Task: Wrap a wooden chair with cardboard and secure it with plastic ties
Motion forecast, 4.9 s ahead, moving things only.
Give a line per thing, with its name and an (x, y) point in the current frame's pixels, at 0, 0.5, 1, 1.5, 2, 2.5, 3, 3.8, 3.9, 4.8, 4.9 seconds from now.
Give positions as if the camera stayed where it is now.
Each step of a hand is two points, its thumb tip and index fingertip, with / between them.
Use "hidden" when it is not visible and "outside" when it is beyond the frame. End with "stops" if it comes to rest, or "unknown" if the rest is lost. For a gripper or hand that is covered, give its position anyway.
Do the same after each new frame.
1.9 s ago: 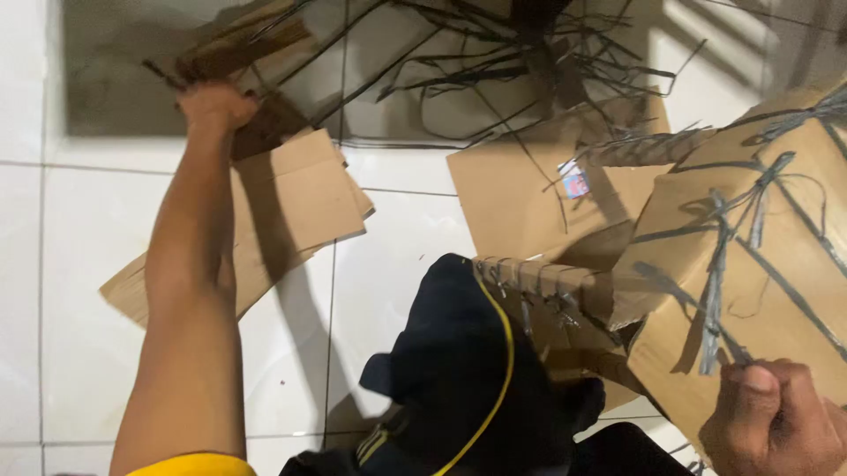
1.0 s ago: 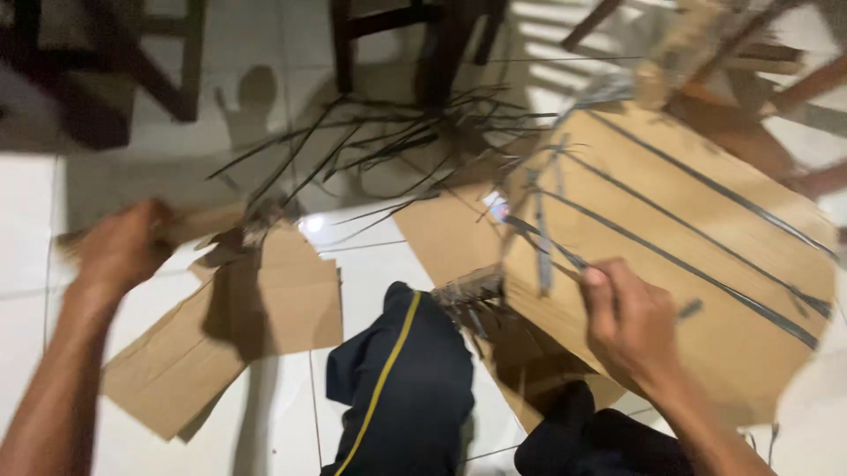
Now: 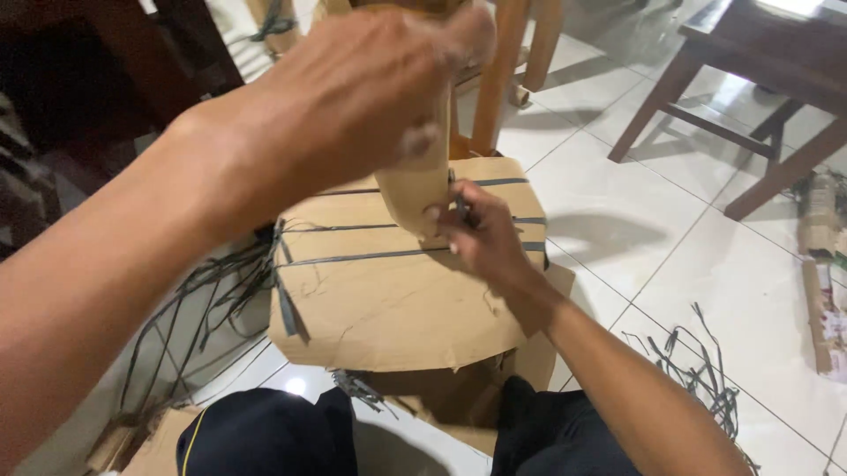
folded brown cardboard strip: (417, 145) (490, 75) (486, 67) (487, 76) (482, 80) (486, 77) (476, 83) (481, 86) (482, 84) (476, 78) (481, 77)
wide gray plastic tie: (458, 202) (513, 144) (554, 121) (542, 130) (541, 127) (527, 124) (517, 131) (509, 137) stops
left hand: (404, 102)/(453, 44) (501, 91)/(460, 26) (499, 81)/(458, 46) (516, 88)/(473, 88) (485, 86)/(464, 106) (496, 50)/(469, 48) (468, 57)/(456, 85) (511, 76)/(473, 64) (511, 76)/(478, 60) (496, 76)/(464, 64) (504, 78)/(472, 62)
right hand: (431, 226)/(433, 212) (493, 134)/(492, 143) (514, 135)/(533, 118) (513, 140)/(521, 129) (512, 144)/(516, 132) (495, 153)/(514, 123) (484, 144)/(499, 137) (486, 149)/(492, 141) (486, 149)/(494, 140) (479, 162)/(483, 143) (482, 154)/(480, 140)

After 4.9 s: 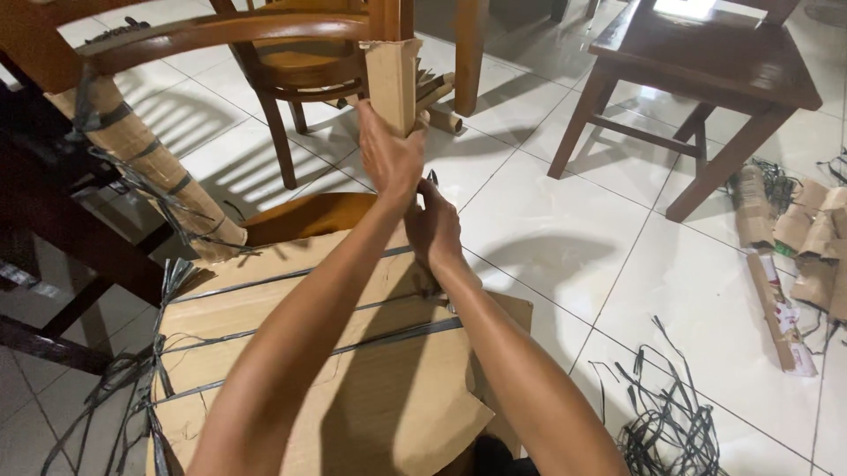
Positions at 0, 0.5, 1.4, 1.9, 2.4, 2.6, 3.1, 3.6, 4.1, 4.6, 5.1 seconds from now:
folded brown cardboard strip: (394, 119) (387, 116) (381, 112) (360, 104) (351, 99) (353, 101) (345, 102) (362, 105) (346, 104) (338, 97) (327, 95)
wide gray plastic tie: (433, 178) (421, 171) (410, 169) (435, 110) (414, 44) (400, 44) (390, 64) (387, 82) (350, 57) (366, 67) (359, 65)
left hand: (421, 117)/(381, 103) (425, 115)/(393, 112) (352, 93)/(381, 121) (332, 77)/(382, 107) (334, 76)/(344, 65) (332, 70)/(344, 59) (338, 61)/(332, 49) (344, 92)/(330, 52) (357, 88)/(335, 63) (365, 71)/(351, 68) (357, 65)/(350, 64)
right hand: (410, 204)/(408, 187) (391, 202)/(401, 179) (387, 193)/(400, 181) (439, 119)/(428, 102) (409, 51)/(395, 54) (412, 53)/(395, 52) (414, 69)/(409, 63) (382, 70)/(372, 76) (339, 37)/(334, 32) (352, 54)/(348, 46) (363, 61)/(335, 43)

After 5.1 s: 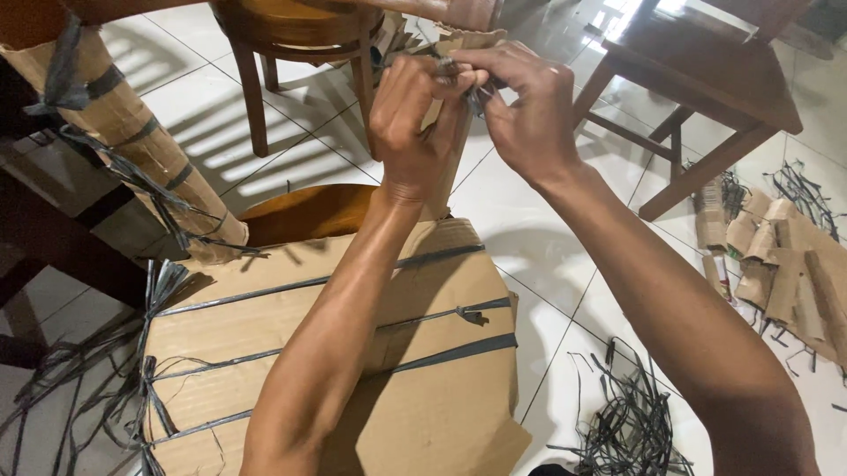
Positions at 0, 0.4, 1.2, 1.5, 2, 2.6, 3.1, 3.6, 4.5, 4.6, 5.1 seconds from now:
wide gray plastic tie: (474, 86) (479, 72) (482, 61) (467, 85) (472, 64) (476, 70) (461, 69) (463, 64) (483, 45) (476, 47) (468, 58)
left hand: (474, 86)/(471, 86) (479, 66)/(465, 81) (437, 77)/(452, 63) (444, 71)/(441, 90) (451, 46)/(456, 50) (394, 35)/(402, 52) (389, 36)/(392, 60) (400, 38)/(413, 60) (457, 56)/(466, 39) (452, 60)/(457, 46) (463, 71)/(459, 65)
right hand: (472, 78)/(449, 55) (464, 87)/(452, 75) (468, 81)/(481, 89) (470, 78)/(472, 74) (469, 76)/(480, 77) (512, 73)/(509, 80) (483, 93)/(483, 72) (475, 77)/(475, 67) (464, 55)/(461, 65) (467, 54)/(470, 49) (467, 45)/(480, 47)

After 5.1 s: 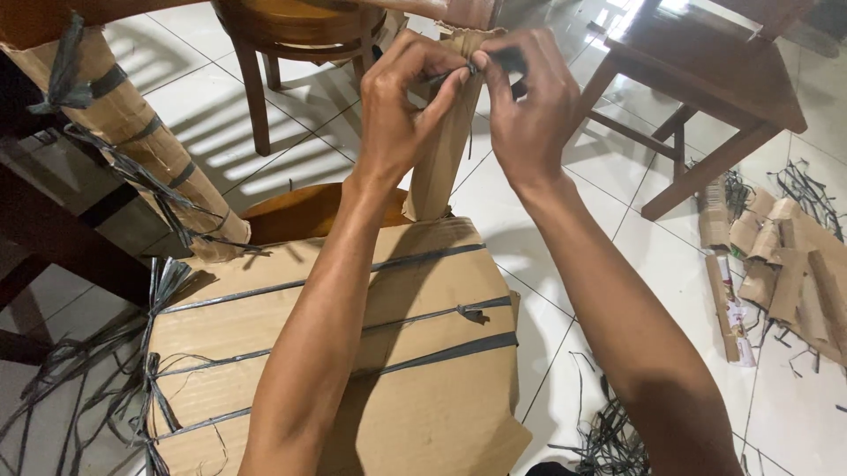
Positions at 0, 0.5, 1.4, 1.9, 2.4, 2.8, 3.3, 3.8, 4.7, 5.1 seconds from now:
wide gray plastic tie: (471, 66) (465, 68) (467, 63) (466, 58) (472, 68) (488, 49) stops
left hand: (467, 76)/(463, 71) (460, 74)/(462, 63) (469, 79)/(461, 79) (467, 87)/(455, 91) (448, 83)/(442, 80) (447, 40)/(451, 49) (343, 427)/(347, 434) outside outside outside
right hand: (471, 50)/(484, 52) (470, 71)/(473, 69) (480, 87)/(471, 75) (462, 76)/(471, 64) (497, 60)/(511, 45) (535, 364)/(523, 346) outside outside (612, 461)/(606, 452) outside

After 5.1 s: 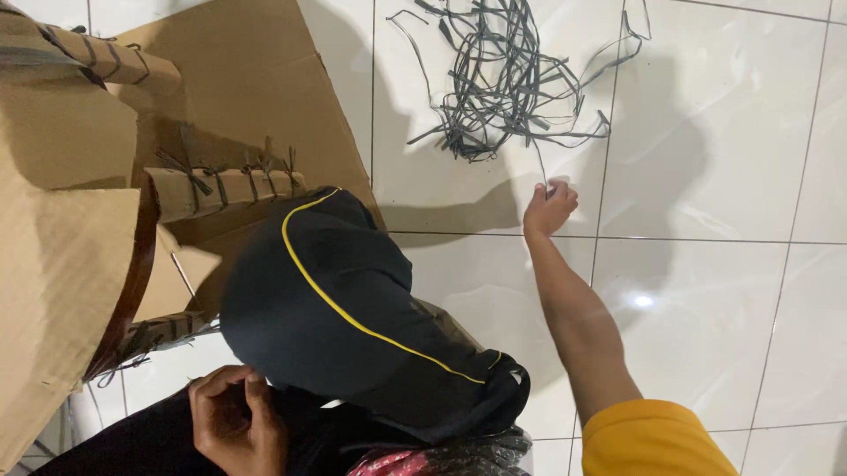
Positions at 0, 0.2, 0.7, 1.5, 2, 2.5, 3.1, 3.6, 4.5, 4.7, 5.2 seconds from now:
thin gray plastic tie: (543, 169) (529, 174) (624, 236) hidden hidden hidden hidden hidden hidden hidden hidden
left hand: (256, 373)/(251, 374) (251, 376)/(250, 379) (214, 474)/outside unknown
right hand: (540, 186)/(549, 181) (536, 202)/(533, 207) (668, 291)/(677, 254) unknown

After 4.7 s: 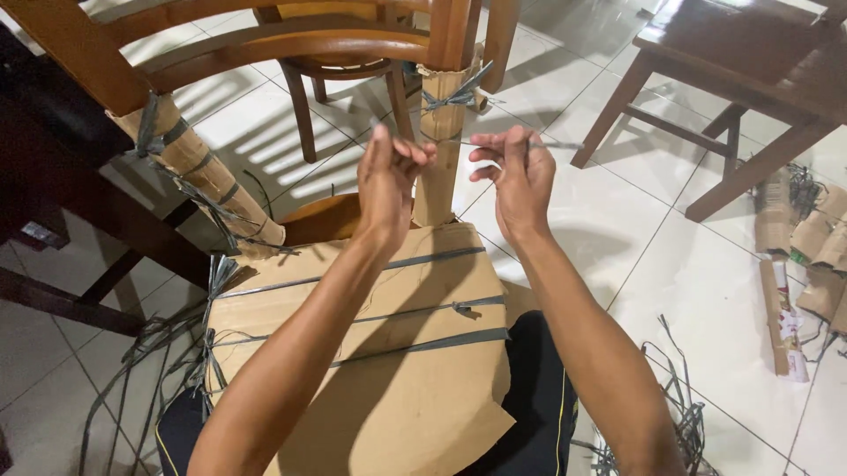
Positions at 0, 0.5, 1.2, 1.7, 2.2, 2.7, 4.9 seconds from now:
thin gray plastic tie: (446, 139) (446, 147) (443, 142) (457, 143) (445, 139) (461, 151) hidden
left hand: (372, 128)/(406, 149) (374, 94)/(386, 131) (402, 133)/(421, 154) (464, 111)/(465, 122) (438, 148)/(435, 141) (450, 138)/(444, 148) (421, 213)/(418, 207)
right hand: (518, 122)/(495, 139) (488, 148)/(467, 146) (460, 133)/(455, 135) (460, 149)/(443, 145) (451, 146)/(449, 136) (454, 139)/(455, 142) (603, 379)/(604, 379)

